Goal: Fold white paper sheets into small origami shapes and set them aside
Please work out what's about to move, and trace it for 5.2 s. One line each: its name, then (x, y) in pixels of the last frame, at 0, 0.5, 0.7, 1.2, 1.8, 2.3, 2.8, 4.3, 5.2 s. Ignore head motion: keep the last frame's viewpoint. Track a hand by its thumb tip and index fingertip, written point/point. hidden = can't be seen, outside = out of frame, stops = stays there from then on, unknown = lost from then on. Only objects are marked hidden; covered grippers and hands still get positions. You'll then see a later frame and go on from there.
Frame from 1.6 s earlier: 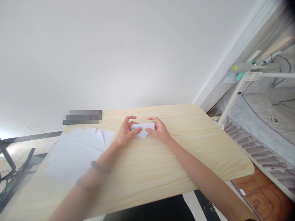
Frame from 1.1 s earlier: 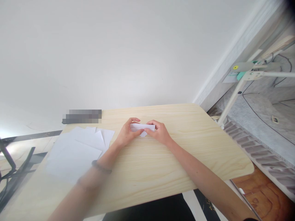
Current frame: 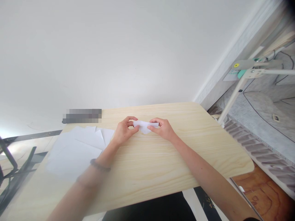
left hand: (139, 127)/(137, 121) (140, 130)/(141, 120) (142, 129)/(142, 124) (141, 129)/(141, 130) (141, 130)/(140, 131) (138, 133)/(141, 137) (140, 128)/(142, 129) (139, 129)/(141, 128) (138, 127)/(139, 127)
right hand: (150, 127)/(149, 125) (151, 127)/(151, 123) (148, 128)/(148, 124) (153, 131)/(146, 123) (149, 131)/(146, 129) (153, 131)/(151, 131) (151, 127)/(151, 127) (148, 131)/(146, 130) (148, 127)/(145, 126)

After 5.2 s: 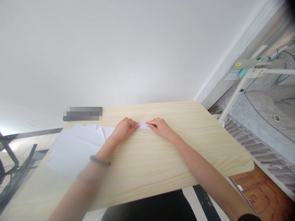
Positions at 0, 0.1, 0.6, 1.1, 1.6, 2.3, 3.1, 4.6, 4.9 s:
left hand: (139, 126)/(140, 126) (139, 126)/(139, 125) (136, 126)/(135, 123) (136, 125)/(133, 122) (135, 125)/(134, 123) (141, 130)/(144, 127) (140, 127)/(142, 127) (142, 128)/(144, 127) (140, 126)/(141, 125)
right hand: (149, 126)/(146, 124) (149, 125)/(145, 124) (150, 126)/(146, 123) (145, 129)/(137, 130) (153, 128)/(145, 130) (151, 129)/(148, 126) (147, 127)/(144, 127) (148, 127)/(146, 128) (154, 124)/(152, 126)

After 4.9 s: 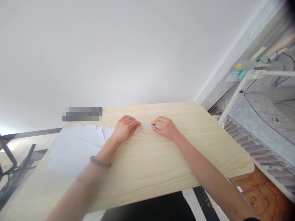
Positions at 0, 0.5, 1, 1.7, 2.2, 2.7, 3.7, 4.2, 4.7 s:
small folded white paper: (146, 126) (144, 121) (146, 123) (144, 125) (147, 124) (142, 120) (145, 121) (144, 121) (142, 124)
left hand: (140, 126)/(141, 126) (139, 126)/(141, 126) (141, 129)/(144, 126) (139, 125)/(140, 124) (140, 126)/(142, 127) (139, 124)/(140, 120) (139, 126)/(143, 122) (136, 124)/(142, 118) (142, 125)/(143, 125)
right hand: (154, 125)/(152, 127) (152, 126)/(148, 121) (151, 122)/(154, 121) (151, 124)/(149, 126) (152, 120)/(152, 123) (151, 123)/(149, 122) (150, 124)/(149, 125) (151, 123)/(148, 122) (149, 125)/(148, 122)

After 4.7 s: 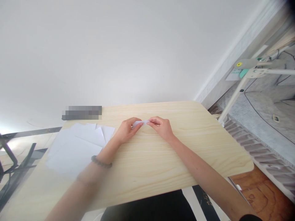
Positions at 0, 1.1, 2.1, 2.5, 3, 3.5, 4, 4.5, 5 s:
small folded white paper: (142, 123) (134, 136) (134, 137) (134, 137) (134, 137) (134, 138) (134, 137) (144, 124) (147, 123)
left hand: (142, 124)/(143, 124) (142, 126)/(142, 130) (143, 130)/(143, 132) (143, 130)/(143, 133) (142, 130)/(143, 132) (142, 130)/(143, 132) (142, 129)/(143, 131) (141, 126)/(140, 121) (141, 125)/(141, 124)
right hand: (149, 124)/(148, 121) (147, 129)/(144, 128) (146, 132)/(146, 135) (147, 131)/(147, 136) (146, 132)/(146, 135) (146, 132)/(146, 135) (147, 131)/(146, 135) (150, 125)/(148, 124) (150, 125)/(149, 123)

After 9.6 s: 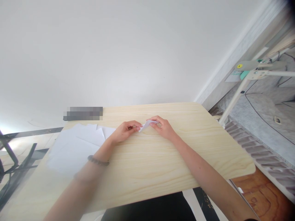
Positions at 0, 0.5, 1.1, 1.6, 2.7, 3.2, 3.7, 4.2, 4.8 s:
left hand: (140, 128)/(143, 129) (140, 128)/(142, 128) (141, 126)/(142, 123) (141, 127)/(143, 123) (142, 127)/(142, 126) (140, 128)/(141, 128) (137, 127)/(137, 126) stops
right hand: (152, 125)/(149, 121) (149, 130)/(146, 128) (150, 126)/(149, 127) (149, 125)/(149, 126) (147, 127)/(144, 126) (147, 128)/(145, 123) stops

